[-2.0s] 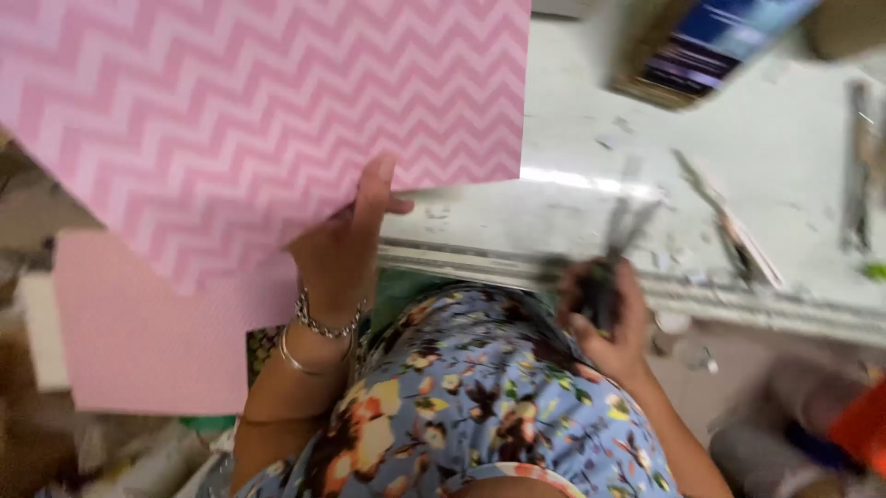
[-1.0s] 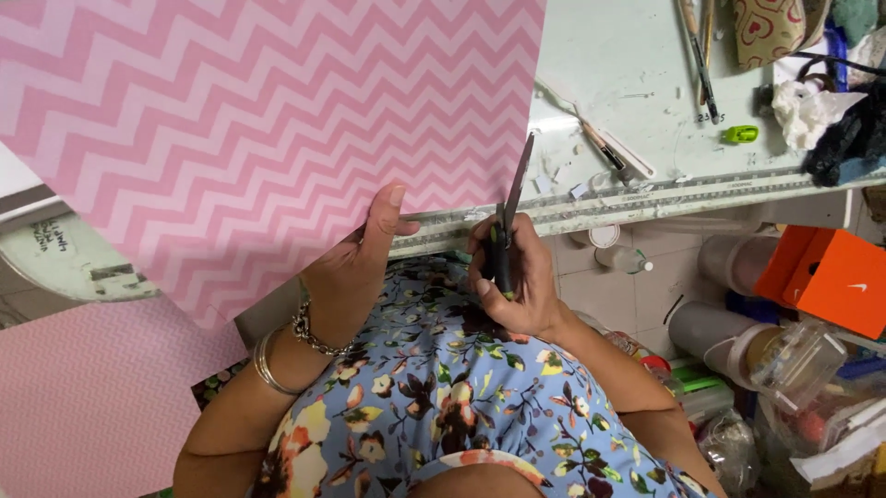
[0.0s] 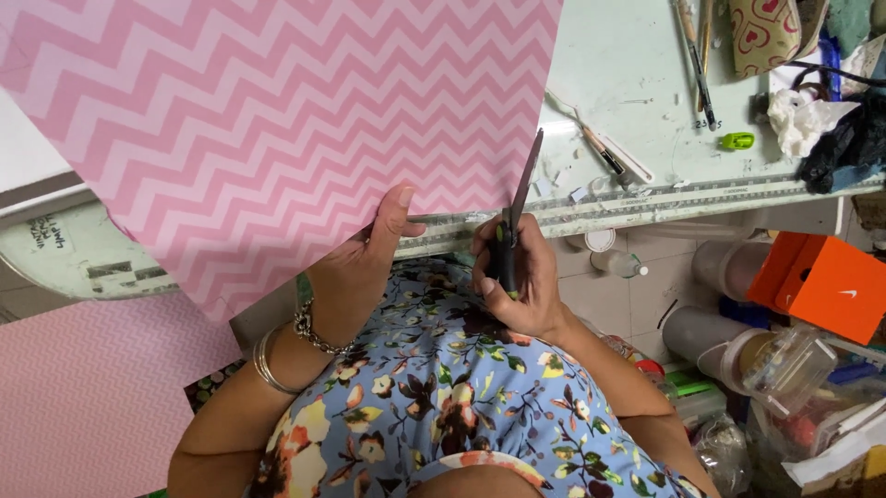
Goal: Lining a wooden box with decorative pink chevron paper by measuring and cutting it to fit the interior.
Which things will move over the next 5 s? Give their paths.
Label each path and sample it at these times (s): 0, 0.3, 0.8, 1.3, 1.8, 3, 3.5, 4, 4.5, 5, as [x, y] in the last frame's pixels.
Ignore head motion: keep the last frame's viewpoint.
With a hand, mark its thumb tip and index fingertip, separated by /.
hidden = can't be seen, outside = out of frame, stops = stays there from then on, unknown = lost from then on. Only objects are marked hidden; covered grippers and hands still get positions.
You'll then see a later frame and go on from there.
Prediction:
pink chevron paper sheet: [291, 118] [292, 118] [295, 118] [299, 119] [302, 121] [308, 129] [316, 140] [502, 106] [507, 103] [521, 106]
black-handled scissors: [508, 231] [507, 232] [506, 233] [509, 233] [510, 235] [512, 235] [493, 244] [473, 259] stops
left hand: [407, 228]/[405, 200] [408, 229]/[406, 201] [404, 228]/[405, 200] [404, 228]/[409, 203] [405, 228]/[413, 203] [407, 228]/[424, 205] [396, 217]/[415, 192] [402, 138]/[381, 110] [426, 142]/[419, 121] [436, 146]/[424, 115]
right hand: [484, 282]/[486, 237] [483, 278]/[487, 237] [484, 279]/[485, 236] [485, 281]/[486, 238] [485, 281]/[489, 243] [485, 275]/[489, 244] [477, 291]/[470, 249] [464, 305]/[453, 272] [457, 296]/[451, 265] [454, 294]/[453, 261]

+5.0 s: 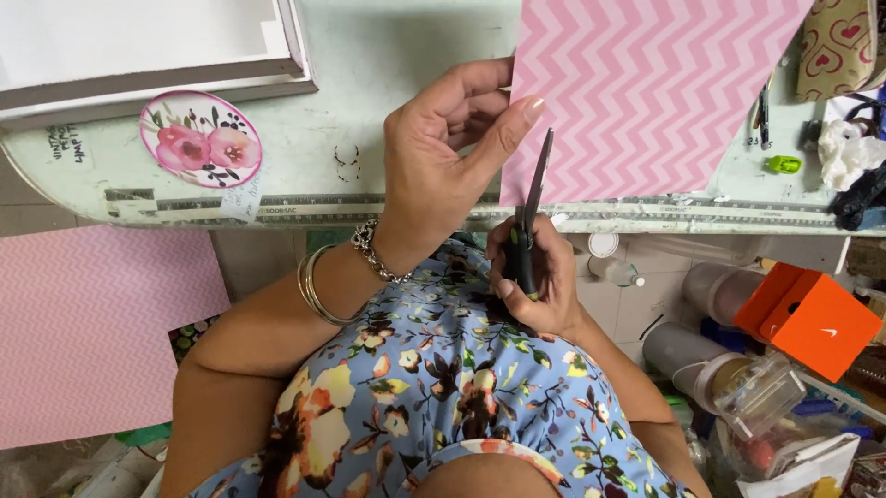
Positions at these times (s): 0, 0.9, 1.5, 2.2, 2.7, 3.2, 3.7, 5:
pink chevron paper sheet: [644, 86] [621, 81] [634, 84] [628, 81] [632, 84] [635, 82] [631, 78] [599, 79]
black-handled scissors: [522, 238] [524, 239] [524, 239] [524, 239] [524, 240] [525, 240] [521, 246] [671, 219]
left hand: [535, 116]/[527, 79] [536, 117]/[529, 80] [540, 122]/[534, 84] [541, 121]/[531, 86] [548, 121]/[541, 92] [548, 123]/[543, 93] [539, 117]/[536, 84] [575, 190]/[538, 122]
right hand: [500, 277]/[501, 243] [502, 278]/[505, 246] [500, 279]/[502, 246] [500, 278]/[504, 248] [500, 274]/[505, 250] [502, 273]/[505, 252] [497, 282]/[499, 252] [571, 212]/[630, 220]

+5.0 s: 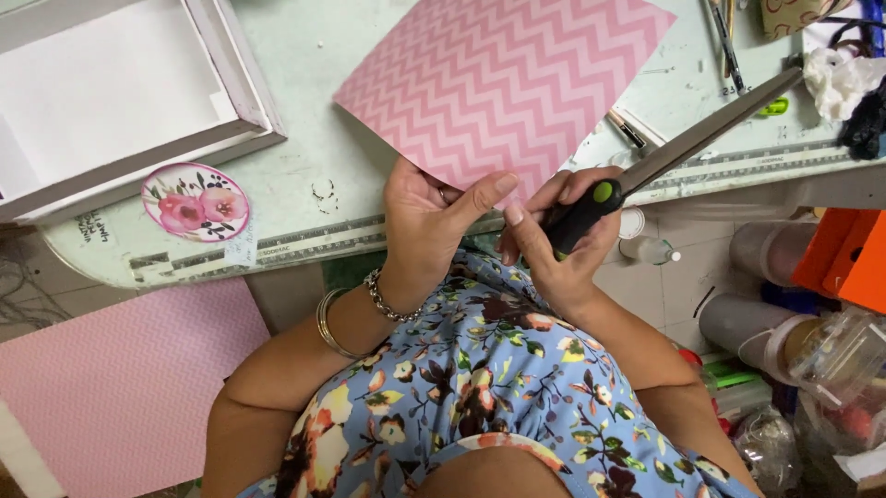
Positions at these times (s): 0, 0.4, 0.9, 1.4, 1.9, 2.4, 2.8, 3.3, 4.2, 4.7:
pink chevron paper sheet: [505, 76] [505, 69] [487, 78] [413, 95] outside outside outside outside outside outside
black-handled scissors: [606, 192] [624, 198] [755, 100] [637, 96] outside outside outside outside outside outside
left hand: [511, 183]/[465, 127] [503, 176]/[463, 130] [483, 197]/[458, 147] [385, 262]/[319, 191] outside outside outside outside outside/[16, 175] outside/[11, 172]
right hand: [511, 204]/[569, 201] [528, 201]/[580, 203] [705, 129]/[700, 126] [566, 106]/[624, 68] outside/[264, 3] outside outside outside outside outside

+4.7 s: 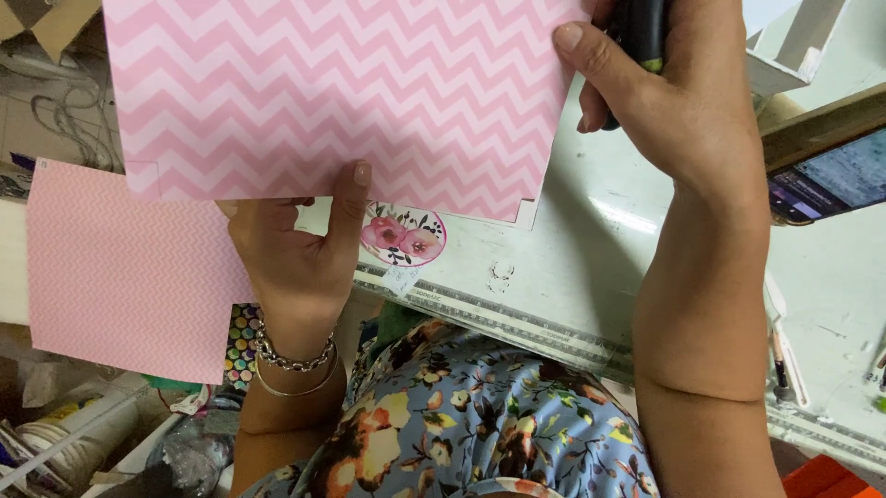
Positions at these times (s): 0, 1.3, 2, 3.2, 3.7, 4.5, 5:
pink chevron paper sheet: [336, 83] [342, 82] [335, 80] [645, 275] [665, 304] [680, 316] [679, 314]
black-handled scissors: [642, 35] [640, 33] [654, 34] [693, 442] [678, 439] stops
left hand: [356, 166]/[354, 192] [361, 168]/[358, 179] [358, 174]/[364, 190] [613, 297]/[531, 234] [639, 316]/[586, 271] [651, 328]/[590, 306] [648, 324]/[589, 307]
right hand: [563, 23]/[600, 27] [562, 27]/[599, 27] [574, 24]/[616, 14] [635, 477]/[661, 451] [636, 469]/[656, 422] stops

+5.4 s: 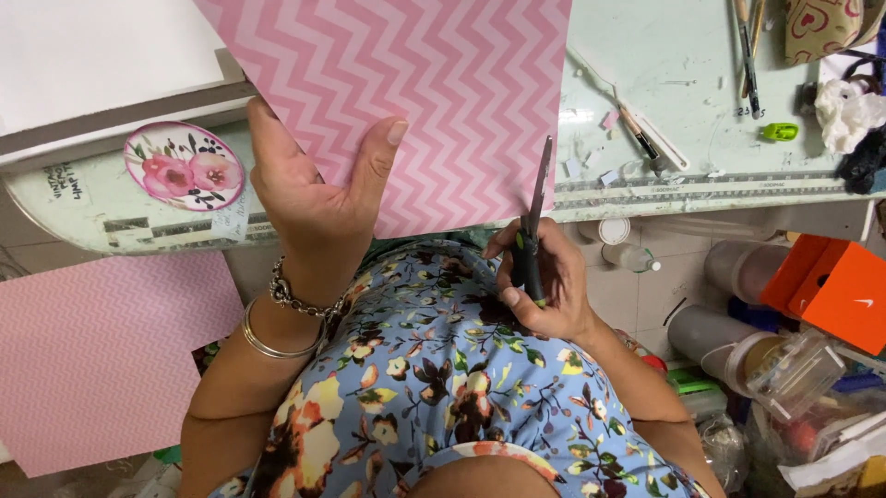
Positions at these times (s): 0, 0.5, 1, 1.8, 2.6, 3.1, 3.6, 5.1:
pink chevron paper sheet: [414, 90] [412, 91] [411, 91] [411, 91] [377, 88] [451, 94] [521, 104] [483, 54]
black-handled scissors: [529, 239] [529, 239] [530, 240] [530, 241] [527, 274] [621, 250] [593, 177] [503, 259]
left hand: [394, 120]/[316, 122] [396, 122]/[314, 125] [396, 124]/[315, 109] [395, 123]/[310, 92] [347, 72]/outside [408, 137]/[363, 36] [421, 176]/[385, 84] [426, 115]/[433, 82]
right hand: [505, 287]/[505, 243] [507, 289]/[507, 238] [509, 285]/[507, 237] [509, 286]/[505, 251] [534, 324]/[506, 268] [594, 300]/[565, 247] [538, 228]/[552, 188] [501, 297]/[487, 275]

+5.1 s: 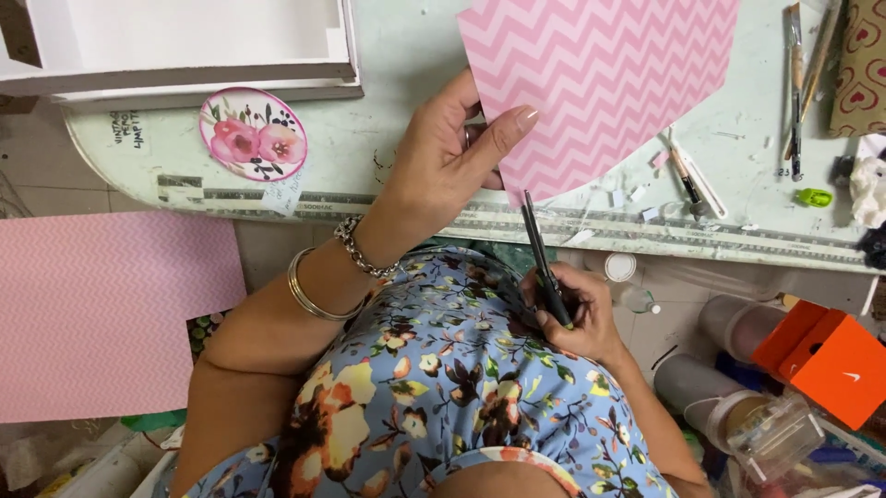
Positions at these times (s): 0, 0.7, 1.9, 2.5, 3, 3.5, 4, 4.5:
pink chevron paper sheet: [595, 72] [598, 71] [600, 70] [598, 70] [600, 68] [580, 70] [581, 88] [547, 81]
black-handled scissors: [545, 274] [545, 273] [545, 275] [545, 275] [547, 275] [590, 278] [654, 231] [679, 233]
small pink paper scrap: hidden hidden hidden hidden hidden [519, 202] [560, 222] [586, 220]
left hand: [528, 120]/[535, 91] [531, 121]/[538, 94] [530, 120]/[538, 94] [531, 120]/[539, 96] [530, 120]/[542, 92] [526, 123]/[533, 88] [551, 151]/[549, 125] [517, 156]/[512, 131]
right hand: [538, 310]/[526, 287] [537, 310]/[526, 290] [540, 311]/[524, 291] [536, 307]/[522, 288] [537, 306]/[524, 286] [539, 301]/[559, 281] [559, 228]/[609, 232] [590, 221]/[638, 231]

